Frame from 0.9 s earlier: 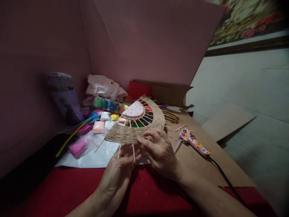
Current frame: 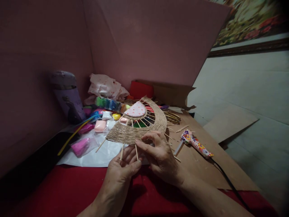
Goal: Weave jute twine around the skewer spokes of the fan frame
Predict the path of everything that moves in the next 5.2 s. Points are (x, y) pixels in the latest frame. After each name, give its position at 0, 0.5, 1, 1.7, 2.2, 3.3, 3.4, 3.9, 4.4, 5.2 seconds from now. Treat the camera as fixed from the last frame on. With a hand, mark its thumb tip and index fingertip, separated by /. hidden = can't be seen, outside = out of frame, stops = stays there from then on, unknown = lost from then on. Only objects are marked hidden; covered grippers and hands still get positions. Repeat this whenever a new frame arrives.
semicircular jute and skewer fan frame: (139, 122) (140, 122) (139, 121) (139, 122) (138, 122) (137, 120) (137, 120) (136, 119) (135, 123) (133, 125)
left hand: (143, 160)/(138, 144) (142, 161)/(139, 144) (140, 157)/(136, 143) (140, 158)/(136, 144) (140, 157)/(133, 146) (113, 149)/(107, 140) (113, 148)/(108, 140) (140, 160)/(138, 154) (138, 151)/(134, 144) (140, 154)/(130, 140)
right hand: (143, 153)/(135, 142) (145, 154)/(135, 144) (143, 155)/(135, 144) (145, 154)/(133, 150) (154, 144)/(151, 141) (149, 146)/(150, 145) (151, 146)/(150, 145) (153, 141)/(150, 141) (150, 149)/(145, 146) (144, 154)/(137, 144)

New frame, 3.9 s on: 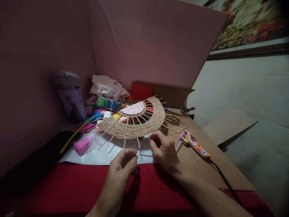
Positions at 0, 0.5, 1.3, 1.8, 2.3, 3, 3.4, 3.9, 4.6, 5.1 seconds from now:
semicircular jute and skewer fan frame: (136, 119) (135, 122) (134, 124) (133, 124) (133, 125) (133, 124) (134, 125) (134, 125) (134, 123) (133, 122)
left hand: (140, 158)/(138, 153) (138, 150)/(134, 144) (140, 152)/(130, 139) (141, 155)/(130, 143) (139, 155)/(130, 145) (140, 156)/(131, 145) (139, 156)/(130, 147) (140, 154)/(133, 145) (133, 146)/(133, 144) (137, 147)/(132, 140)
right hand: (153, 140)/(150, 140) (150, 148)/(144, 145) (144, 153)/(137, 143) (141, 153)/(136, 148) (142, 153)/(135, 143) (141, 153)/(134, 142) (144, 152)/(136, 142) (144, 152)/(137, 149) (148, 148)/(145, 144) unknown

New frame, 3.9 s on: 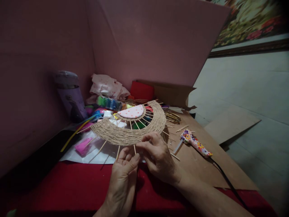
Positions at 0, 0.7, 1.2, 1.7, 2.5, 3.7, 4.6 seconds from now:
semicircular jute and skewer fan frame: (133, 124) (133, 122) (133, 121) (143, 105) (146, 111) stops
left hand: (139, 153)/(132, 144) (133, 145)/(133, 143) (137, 146)/(132, 139) (140, 133)/(136, 125) (140, 128)/(141, 126) (141, 122)/(140, 124) (141, 121)/(140, 124)
right hand: (144, 151)/(137, 148) (148, 147)/(144, 143) unknown

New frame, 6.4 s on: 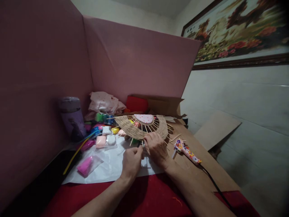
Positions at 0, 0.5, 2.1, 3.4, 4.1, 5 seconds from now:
floral hot glue gun: (186, 151) (186, 151) hidden (162, 146) stops
left hand: (142, 145)/(143, 158) (144, 140)/(143, 143) stops

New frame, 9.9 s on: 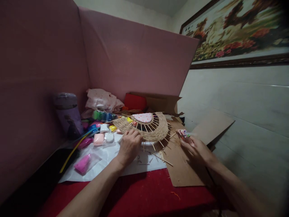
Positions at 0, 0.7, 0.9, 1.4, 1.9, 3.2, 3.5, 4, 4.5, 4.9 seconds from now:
floral hot glue gun: (172, 146) (185, 150) (188, 151) stops

